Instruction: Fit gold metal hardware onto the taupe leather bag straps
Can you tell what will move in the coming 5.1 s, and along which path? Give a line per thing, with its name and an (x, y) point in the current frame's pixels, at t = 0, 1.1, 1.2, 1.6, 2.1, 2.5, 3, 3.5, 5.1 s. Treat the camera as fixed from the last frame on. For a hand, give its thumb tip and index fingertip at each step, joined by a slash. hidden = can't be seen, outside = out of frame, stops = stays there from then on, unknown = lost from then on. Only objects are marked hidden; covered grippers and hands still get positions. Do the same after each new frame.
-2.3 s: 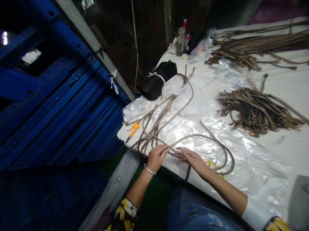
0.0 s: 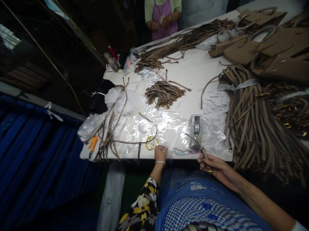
taupe leather strap with gold clasps: (205, 156) (164, 165) (158, 172) (129, 209) (124, 187) (126, 181) (139, 177) (143, 166) (149, 179)
clear plastic sleeve: (169, 146) (127, 196) (117, 218) outside outside outside outside outside outside
left hand: (166, 148)/(165, 148) (84, 179)/(79, 178) (72, 191)/(68, 189) outside unknown
right hand: (204, 158)/(201, 156) (152, 198)/(155, 193) unknown

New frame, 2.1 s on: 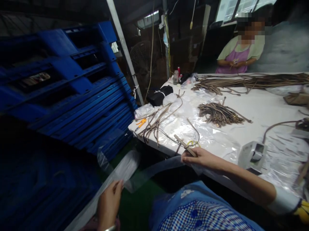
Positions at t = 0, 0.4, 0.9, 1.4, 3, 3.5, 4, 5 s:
taupe leather strap with gold clasps: (190, 151) (199, 147) (214, 148) (219, 144) (226, 152) (221, 153) (217, 156) (221, 153)
clear plastic sleeve: (147, 172) (180, 169) (191, 171) (197, 170) (200, 171) (203, 168) (205, 167) (199, 167)
right hand: (181, 159)/(183, 162) (196, 141)/(190, 147) (212, 141)/(207, 147) (216, 137)/(204, 137) (228, 150)/(222, 159) (225, 156)/(222, 160) (218, 158)/(204, 150) (229, 151)/(216, 143)

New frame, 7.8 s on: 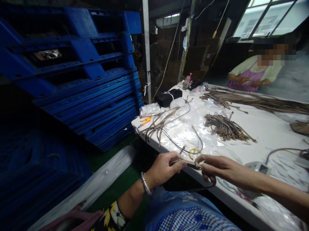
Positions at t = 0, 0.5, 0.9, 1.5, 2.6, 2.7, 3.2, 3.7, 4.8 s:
taupe leather strap with gold clasps: (196, 167) (201, 152) (201, 147) (199, 147) (195, 139) (193, 137) (180, 147) (179, 151) (177, 160)
clear plastic sleeve: (164, 183) (185, 165) (193, 151) (192, 150) (193, 140) (192, 138) (180, 148) (180, 153) (182, 166)
taupe leather strap with gold clasps: (182, 116) (182, 116) (182, 116) (182, 116) (182, 116) (182, 116) (182, 116) (181, 119) (198, 136)
left hand: (188, 164)/(187, 164) (201, 144)/(209, 159) (202, 149)/(201, 148) (200, 150)/(198, 150) (194, 136)/(194, 132) (192, 134)/(188, 129) (183, 146)/(185, 151) unknown
right hand: (200, 165)/(196, 169) (210, 150)/(198, 148) (206, 145)/(197, 140) (202, 144)/(191, 139) (193, 140)/(186, 132) (192, 138)/(185, 132) (165, 128)/(163, 131) (158, 125)/(158, 125) (185, 130)/(185, 129)

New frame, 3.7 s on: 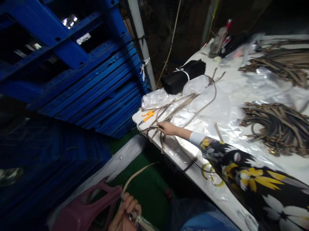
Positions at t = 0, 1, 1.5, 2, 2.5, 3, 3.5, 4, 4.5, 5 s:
taupe leather strap with gold clasps: (178, 194) (173, 210) (179, 201) (197, 230) outside outside outside outside outside outside
clear plastic sleeve: (179, 201) (178, 228) (180, 213) outside outside outside outside outside outside outside
taupe leather strap with gold clasps: (197, 114) (224, 137) (226, 123) (228, 149) (222, 185) (196, 196) (195, 192) (192, 193) (194, 188) (195, 195)
right hand: (159, 130)/(158, 127) (201, 136)/(201, 132) (214, 134)/(217, 136) (206, 178)/(203, 174) (186, 230)/(183, 219) outside outside outside outside/(165, 224) outside

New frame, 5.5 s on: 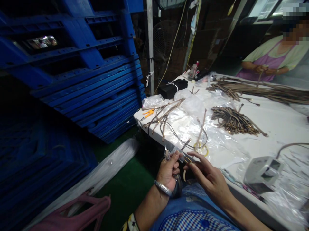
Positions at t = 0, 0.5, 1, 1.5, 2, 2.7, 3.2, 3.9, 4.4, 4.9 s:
taupe leather strap with gold clasps: (178, 180) (177, 179) (177, 177) (176, 177) (177, 176) (171, 170) (178, 177) (175, 177) (190, 167) (188, 158)
clear plastic sleeve: (176, 162) (178, 161) (177, 159) (176, 160) (177, 159) (171, 163) (176, 165) (174, 168) (191, 167) (192, 161)
taupe leather strap with gold clasps: (190, 162) (191, 163) (190, 161) (189, 161) (189, 161) (191, 164) (194, 165) (195, 165) (205, 159) (219, 154)
left hand: (179, 153)/(178, 155) (184, 153)/(184, 156) (180, 150)/(182, 153) (178, 149)/(181, 152) (181, 150)/(184, 153) (179, 145)/(178, 145) (183, 150)/(184, 151) (180, 148)/(177, 151) (203, 156)/(198, 161) (204, 148)/(200, 154)
right hand: (191, 165)/(188, 154) (193, 163)/(190, 150) (192, 162)/(191, 148) (192, 163)/(190, 149) (191, 161)/(189, 147) (194, 168)/(186, 163) (196, 166)/(188, 162) (198, 169)/(188, 166) (208, 162)/(200, 145) (231, 160)/(209, 151)

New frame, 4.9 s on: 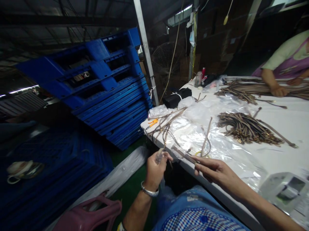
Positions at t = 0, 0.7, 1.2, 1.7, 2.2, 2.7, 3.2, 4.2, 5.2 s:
taupe leather strap with gold clasps: (160, 160) (182, 157) (181, 162) (188, 156) (189, 157) (192, 147) (187, 151) (188, 141) (188, 152)
clear plastic sleeve: (163, 164) (169, 175) (161, 178) (171, 181) (177, 180) (179, 169) (176, 170) (180, 162) (176, 168)
taupe leather strap with gold clasps: (191, 159) (201, 163) (206, 163) (213, 162) (212, 167) (212, 161) (209, 161) (218, 163) (219, 161)
left hand: (171, 153)/(174, 158) (200, 169)/(193, 165) (193, 178)/(192, 173) (208, 172)/(199, 159) (207, 173)/(207, 167) (202, 151)/(202, 148) (204, 155)/(194, 162) (204, 153)/(200, 143) (203, 160)/(197, 158)
right hand: (194, 164)/(186, 157) (202, 169)/(188, 153) (216, 166)/(212, 168) (210, 161)/(221, 174) (214, 173)/(226, 181) (208, 162)/(216, 170) (205, 163)/(213, 170) (211, 148)/(196, 139) (223, 166)/(203, 148)

